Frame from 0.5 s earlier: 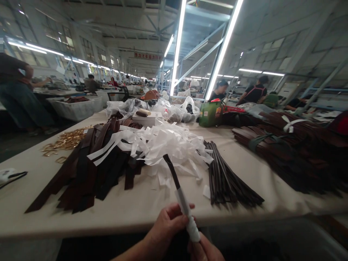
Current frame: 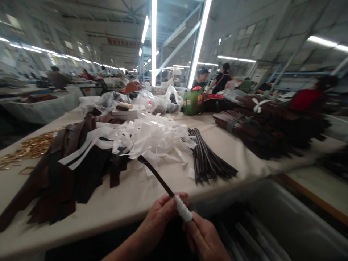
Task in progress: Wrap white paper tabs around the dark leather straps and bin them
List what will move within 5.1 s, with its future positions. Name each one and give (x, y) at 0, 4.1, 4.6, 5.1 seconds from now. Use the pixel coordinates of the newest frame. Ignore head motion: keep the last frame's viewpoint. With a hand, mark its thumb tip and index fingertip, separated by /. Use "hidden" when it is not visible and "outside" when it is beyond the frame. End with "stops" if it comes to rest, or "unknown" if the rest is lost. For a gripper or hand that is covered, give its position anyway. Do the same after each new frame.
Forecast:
bunch of dark leather straps: (207, 157) hidden hidden (178, 185)
white paper strip: (76, 154) (76, 154) (83, 138) (135, 172)
left hand: (177, 198)/(185, 198) (99, 158)/(99, 154) (80, 153)/(84, 156) (139, 177)/(142, 171)

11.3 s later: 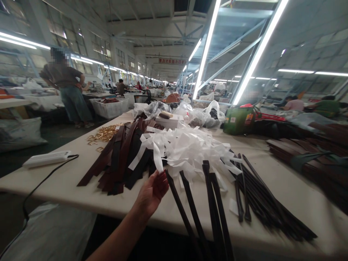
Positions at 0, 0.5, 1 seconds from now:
white paper strip: (158, 158) (160, 156) (161, 173)
left hand: (158, 172)/(163, 171) (158, 170)/(163, 172) (162, 189)/(165, 193)

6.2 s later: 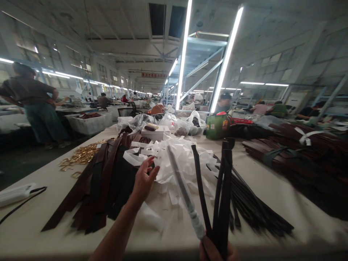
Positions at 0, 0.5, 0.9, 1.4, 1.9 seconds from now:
bunch of dark leather straps: hidden hidden hidden (208, 236) (217, 237)
white paper strip: hidden (178, 213) (177, 219) (191, 231) (202, 247)
left hand: (157, 165)/(154, 157) (177, 201)/(184, 208) (178, 202)/(159, 178) (192, 235)/(187, 214) (201, 246)/(204, 239)

